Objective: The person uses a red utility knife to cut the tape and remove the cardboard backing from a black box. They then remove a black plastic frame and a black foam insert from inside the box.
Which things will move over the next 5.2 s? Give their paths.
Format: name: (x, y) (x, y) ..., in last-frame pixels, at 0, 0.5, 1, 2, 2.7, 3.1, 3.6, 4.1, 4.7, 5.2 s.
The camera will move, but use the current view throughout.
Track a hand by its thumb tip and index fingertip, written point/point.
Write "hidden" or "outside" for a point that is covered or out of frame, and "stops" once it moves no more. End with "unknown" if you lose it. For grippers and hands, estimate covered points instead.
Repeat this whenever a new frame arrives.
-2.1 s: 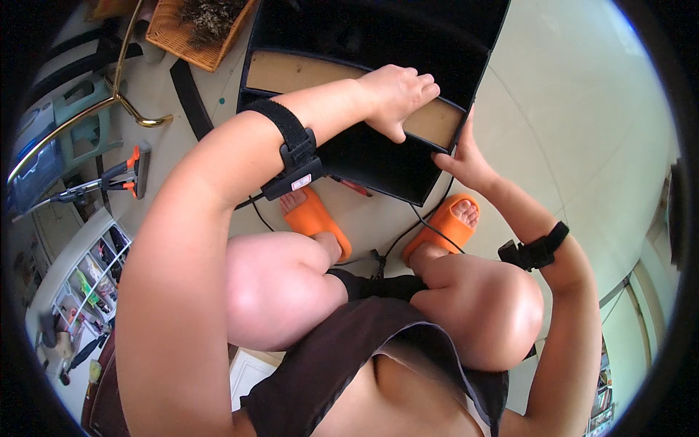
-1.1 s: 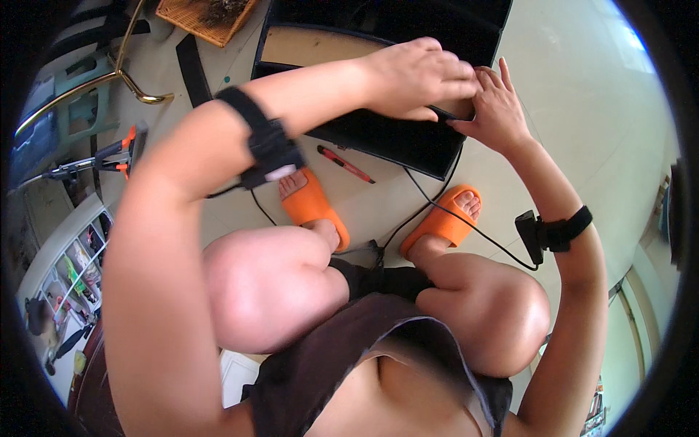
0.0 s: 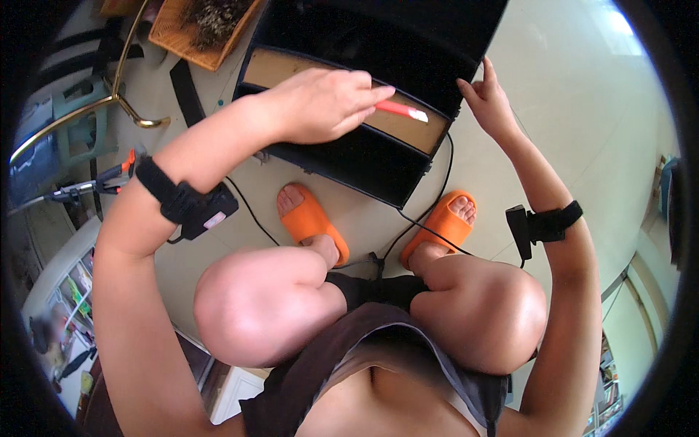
black box: (366, 71) (356, 46) (366, 51) (368, 38) (366, 34) (358, 50) (362, 42) (360, 53) (356, 72) (360, 73)
red utility knife: (395, 108) (426, 90) hidden hidden (449, 103) hidden hidden hidden hidden (370, 54)
left hand: (365, 114)/(387, 94) (412, 78)/(412, 80) (434, 88)/(427, 90) (443, 90)/(440, 92) (443, 84)/(438, 86) (445, 107)/(439, 107) (427, 90)/(420, 86) (442, 101)/(436, 102) (443, 86)/(442, 83) (337, 61)/(361, 43)
right hand: (460, 79)/(485, 56) (473, 19)/(485, 17) (480, 24)/(488, 20) (480, 23)/(490, 18) (478, 22)/(485, 16) (478, 21)/(486, 14) (477, 21)/(493, 13) (478, 21)/(490, 14) stops

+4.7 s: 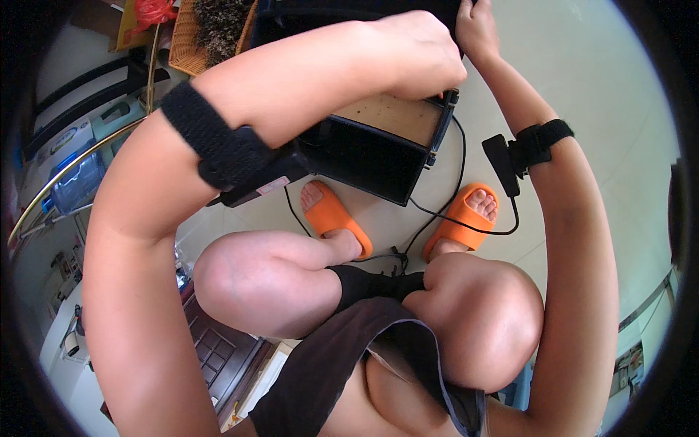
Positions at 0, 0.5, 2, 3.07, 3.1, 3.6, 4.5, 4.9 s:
black box: (355, 71) (362, 70) (352, 50) (349, 49) stops
red utility knife: hidden (337, 55) (229, 178) stops
long cardboard strip: (377, 114) (377, 114) (377, 114) (377, 114) (377, 114) (325, 97) stops
left hand: (424, 75)/(425, 72) (319, 69)/(337, 47) (326, 68)/(331, 5) (311, 33)/(316, 11) (307, 42)/(311, 20) (323, 121)/(333, 72) (324, 119)/(333, 72) (329, 116)/(333, 69)
right hand: outside outside (367, 81)/(361, 3) (374, 54)/(356, 5) (373, 54)/(356, 6) (367, 65)/(358, 46) (374, 133)/(355, 72) (366, 129)/(351, 72)

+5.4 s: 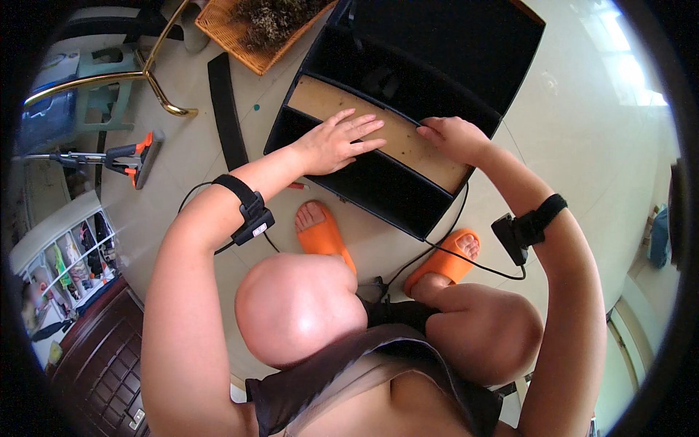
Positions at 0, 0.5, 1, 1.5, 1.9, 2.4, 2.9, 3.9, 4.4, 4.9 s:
black box: (406, 92) (405, 97) (405, 99) (405, 99) (406, 97) (408, 97) (408, 97) (392, 91) (402, 102) (411, 107)
long cardboard strip: (384, 132) (384, 132) (385, 135) (380, 132) (383, 132) (387, 135) (365, 169) (230, 122) (226, 116) (226, 116)
left hand: (351, 160)/(383, 140) (349, 166)/(387, 141) (356, 159)/(389, 132) (369, 144)/(403, 150) (372, 150)/(402, 151) (383, 145)/(392, 119) (359, 172)/(372, 165) (226, 113)/(213, 108) (369, 164)/(375, 138) (366, 152)/(365, 145)
right hand: (421, 126)/(429, 128) (480, 139)/(482, 130) (445, 152)/(454, 143) (426, 132)/(439, 139) (429, 125)/(434, 128) (437, 129)/(443, 124) (440, 127)/(442, 126) (434, 124)/(436, 112) (411, 151)/(412, 130) (409, 175)/(420, 177)

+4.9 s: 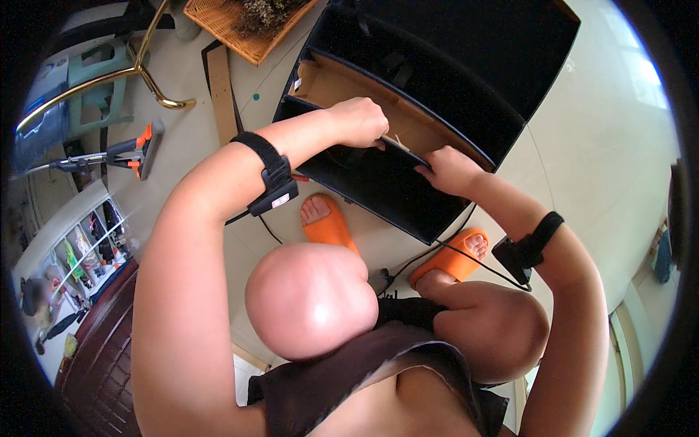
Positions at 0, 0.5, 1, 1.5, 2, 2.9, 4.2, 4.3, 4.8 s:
black box: (424, 96) (424, 94) (408, 91) (412, 89) (411, 92) (418, 97) (415, 94) (409, 95) (410, 97)
small cardboard piece: hidden hidden hidden hidden hidden (438, 158) (222, 114) (239, 133) (239, 133)
left hand: (374, 145)/(372, 137) (383, 145)/(376, 134) (387, 156)/(386, 134) (371, 145)/(387, 137) (375, 147)/(382, 140) (395, 151)/(394, 141) (225, 118)/(227, 115) (228, 117)/(226, 112) (361, 153)/(361, 131)
right hand: (418, 170)/(431, 173) (421, 170)/(434, 167) (420, 123)/(423, 97) (410, 108)/(409, 88) (396, 122)/(392, 95) (397, 106)/(404, 98) (460, 110)/(463, 100) (452, 109)/(452, 93) (410, 120)/(428, 101)

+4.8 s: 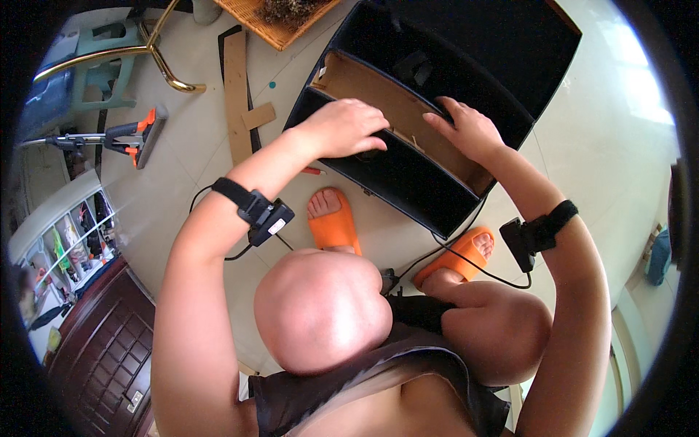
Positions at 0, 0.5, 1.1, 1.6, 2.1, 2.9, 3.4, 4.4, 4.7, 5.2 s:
black box: (430, 94) (431, 93) (432, 92) (433, 89) (432, 90) (423, 102) (427, 104) (430, 116) stops
red utility knife: (311, 170) (311, 170) hidden hidden hidden (288, 169) (250, 112) (483, 133) (483, 137) (463, 123)
left hand: (381, 144)/(382, 123) (398, 152)/(384, 132) (388, 130)/(386, 129) (389, 132)/(388, 129) (389, 134)/(387, 130) (284, 166)/(282, 157) (247, 124)/(247, 115) (467, 129)/(464, 124) (467, 129)/(465, 128) (445, 115)/(446, 115)
right hand: (430, 115)/(444, 101) (434, 99)/(441, 110) (430, 106)/(438, 104) (435, 116)/(436, 104) (434, 125)/(423, 101) (432, 134)/(420, 108) (465, 188)/(473, 143) (464, 186)/(454, 166) stops

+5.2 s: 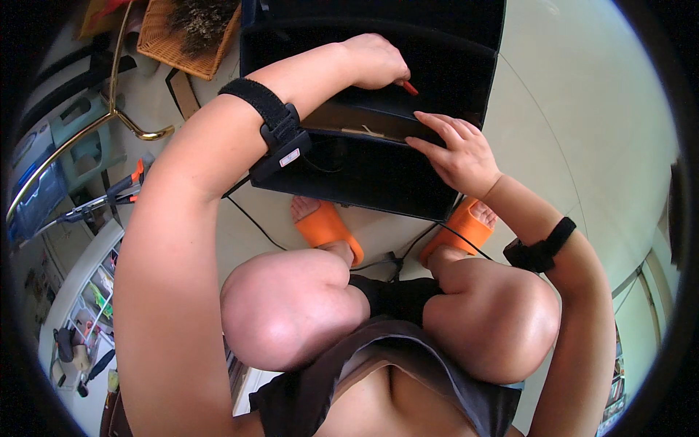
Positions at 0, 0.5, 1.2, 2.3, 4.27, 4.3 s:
black box: (369, 92) (368, 90) (371, 88) (371, 77) stops
red utility knife: (407, 86) (382, 80) (309, 76) (287, 76) (236, 73) (230, 70)
left hand: (394, 80)/(398, 79) (369, 76)/(372, 73) (287, 68)/(309, 68) (270, 71)/(287, 75) (246, 78)/(233, 67) (244, 79)/(234, 67)
right hand: (437, 156)/(414, 139) (439, 156)/(415, 139) (439, 154)/(415, 139) (354, 111)/(346, 90) (358, 124)/(343, 115) (356, 123)/(339, 113)

